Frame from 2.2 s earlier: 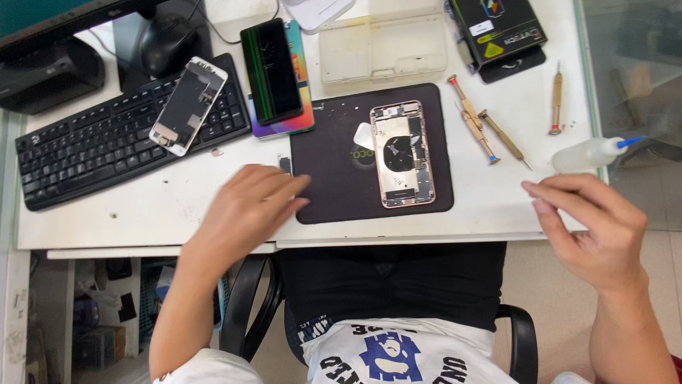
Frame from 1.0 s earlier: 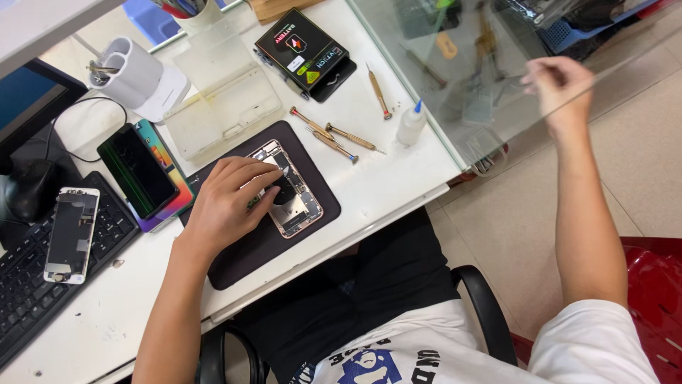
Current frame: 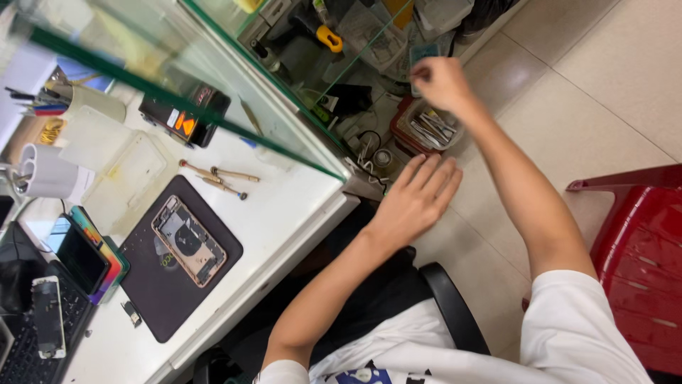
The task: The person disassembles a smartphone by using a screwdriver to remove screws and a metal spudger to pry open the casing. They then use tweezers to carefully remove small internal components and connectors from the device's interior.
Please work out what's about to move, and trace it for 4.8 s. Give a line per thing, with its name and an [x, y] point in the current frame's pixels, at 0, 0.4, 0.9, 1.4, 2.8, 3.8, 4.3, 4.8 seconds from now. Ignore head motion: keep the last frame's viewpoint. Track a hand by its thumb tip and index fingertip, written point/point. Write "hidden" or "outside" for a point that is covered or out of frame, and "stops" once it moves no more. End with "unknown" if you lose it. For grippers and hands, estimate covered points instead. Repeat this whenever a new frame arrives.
opened rose-gold phone body: [189, 241] [189, 241] [189, 241] [189, 241] [193, 271] [203, 258] stops
grey and blue electric rotary tool: hidden hidden [456, 154] [425, 276] [273, 249] [289, 268] [292, 268] [294, 271]
left hand: [439, 194]/[456, 166] [477, 236]/[492, 210] [408, 301]/[428, 279] [174, 243]/[172, 228] [215, 292]/[191, 244] [219, 287]/[210, 267] stops
right hand: [417, 80]/[415, 73] [383, 71]/[389, 67] [457, 138]/[457, 130] [434, 284]/[434, 226] [275, 262]/[259, 222] [290, 280]/[281, 236] [293, 284]/[284, 240] [294, 286]/[287, 242]

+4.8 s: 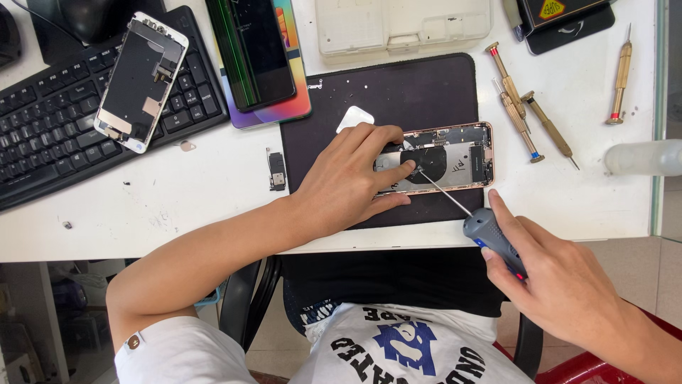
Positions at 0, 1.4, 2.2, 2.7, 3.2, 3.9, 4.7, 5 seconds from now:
grey and blue electric rotary tool: [494, 241] [487, 242] [490, 263] [500, 287] [566, 299] [542, 251] [477, 196] [476, 198]
left hand: [403, 203]/[408, 167] [401, 205]/[406, 167] [426, 209]/[425, 203] [409, 224]/[402, 219] [242, 228]/[246, 237] [221, 219]/[236, 178] [380, 202]/[370, 133] [381, 203]/[370, 132]
right hand: [486, 259]/[498, 195] [480, 260]/[488, 194] [484, 275]/[484, 211] [491, 305]/[486, 238] [552, 308]/[565, 252] [534, 265]/[536, 199] [491, 217]/[465, 161] [492, 221]/[464, 166]

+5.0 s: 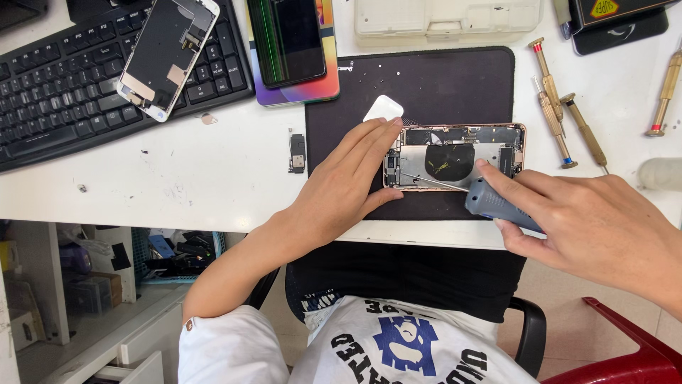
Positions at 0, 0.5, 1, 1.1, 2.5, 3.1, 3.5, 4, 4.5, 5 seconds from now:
opened rose-gold phone body: [454, 157] [453, 159] [449, 164] [449, 164] [449, 157] [448, 142] stops
grey and blue electric rotary tool: [503, 203] [520, 214] [348, 220] [277, 197] [29, 73] [33, 94] stops
small black speaker module: [296, 151] [296, 151] [296, 151] [296, 151] [296, 151] [296, 151] [296, 151] [292, 157] [285, 171] [285, 171]
left hand: [401, 199]/[399, 124] [401, 204]/[395, 125] [345, 225]/[346, 183] [291, 209]/[275, 157] [48, 88]/[0, 59] [353, 151]/[357, 113] [345, 74]/[349, 63] [300, 171]/[283, 130] [296, 200]/[269, 127] [344, 76]/[338, 67]
right hand: [511, 228]/[488, 169] [503, 238]/[501, 162] [413, 278]/[408, 195] [457, 224]/[464, 161] [412, 232]/[474, 151] [454, 207]/[490, 132] [525, 170]/[537, 133] [554, 163]/[551, 151] stops

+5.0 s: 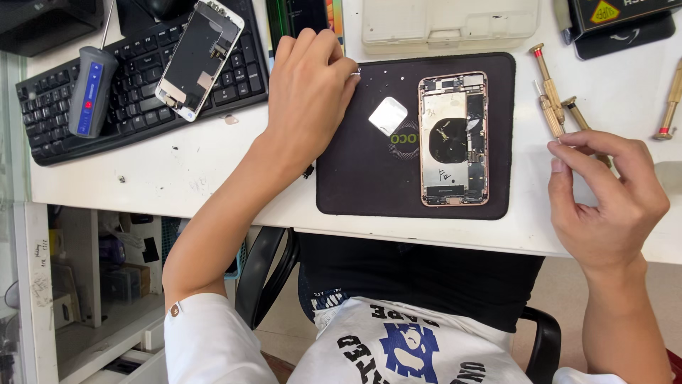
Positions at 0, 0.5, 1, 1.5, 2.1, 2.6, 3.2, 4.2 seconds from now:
small black speaker module: [308, 171] [308, 171] [308, 171] [308, 171] [308, 171] [308, 171] [347, 174] [503, 153]
tiny silver metal bracket: [355, 74] hidden hidden hidden hidden [390, 175] stops
left hand: [358, 78]/[353, 69] [363, 70]/[356, 68] [361, 72]/[359, 68] [364, 83]/[365, 81] [379, 194]/[391, 174] [316, 184]/[277, 141] [349, 196]/[340, 153] [464, 218]/[487, 150]
right hand: [563, 158]/[557, 150] [564, 158]/[557, 145] [562, 162]/[556, 148] [564, 162]/[558, 147] [562, 160]/[557, 151] [564, 159]/[559, 155] [561, 166]/[558, 155] [506, 159]/[499, 145]

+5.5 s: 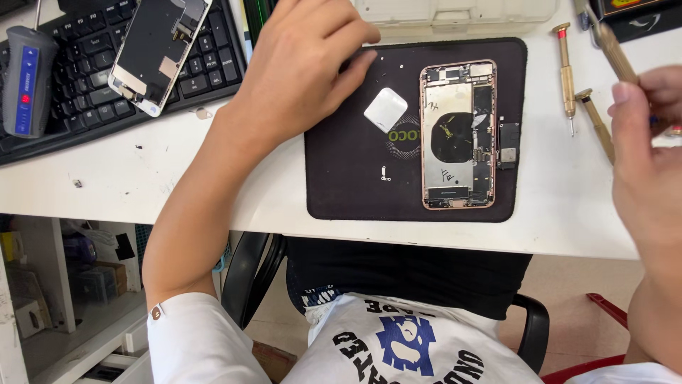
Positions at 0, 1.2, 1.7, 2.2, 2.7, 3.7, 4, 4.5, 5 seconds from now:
brass screwdriver with blue band: [620, 62] [475, 32] [491, 42] [508, 49] [500, 53] [575, 173] [534, 190] [523, 189] [496, 192]
left hand: [360, 58]/[362, 47] [383, 83]/[389, 56] [421, 93]/[417, 85] [422, 100]/[413, 95] [422, 102]/[412, 97] [445, 194]/[451, 169] [448, 217]/[451, 188] [449, 220]/[448, 190] [452, 221]/[444, 191]
right hand: [624, 120]/[626, 109] [465, 35]/outside [483, 34]/outside [497, 46]/outside [491, 56]/[527, 5] [552, 174]/[643, 123] [508, 193]/[553, 162] [494, 192]/[531, 162] [494, 200]/[499, 187]

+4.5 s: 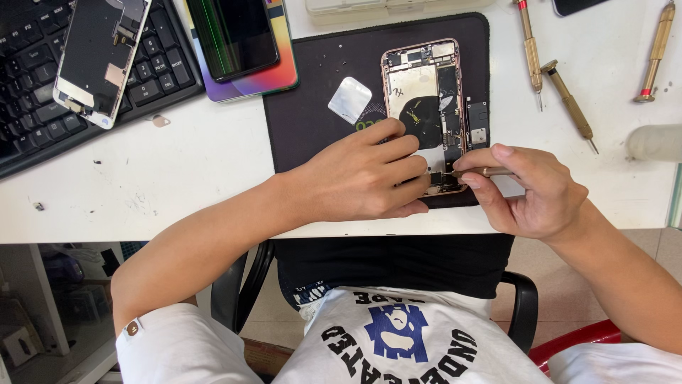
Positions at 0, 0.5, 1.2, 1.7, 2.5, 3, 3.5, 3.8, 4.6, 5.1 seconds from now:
brass screwdriver with blue band: [490, 171] [463, 177] [455, 177] [450, 178] [455, 178] [471, 156] [472, 152] [468, 152] [476, 148] [508, 137]
left hand: [421, 209]/[417, 178] [424, 210]/[413, 180] [422, 209]/[410, 182] [420, 208]/[400, 183] [418, 207]/[407, 183] [413, 200]/[406, 179] [413, 194]/[382, 181] [409, 195]/[384, 180] [409, 192]/[390, 176] [420, 191]/[424, 170]
right hand: [465, 176]/[493, 144] [464, 184]/[463, 173] [460, 189]/[448, 180] [438, 196]/[444, 183] [452, 185]/[462, 168] [457, 162]/[485, 116] [458, 158]/[488, 111] [452, 159]/[479, 110] [461, 155]/[494, 106] [490, 141]/[546, 89]

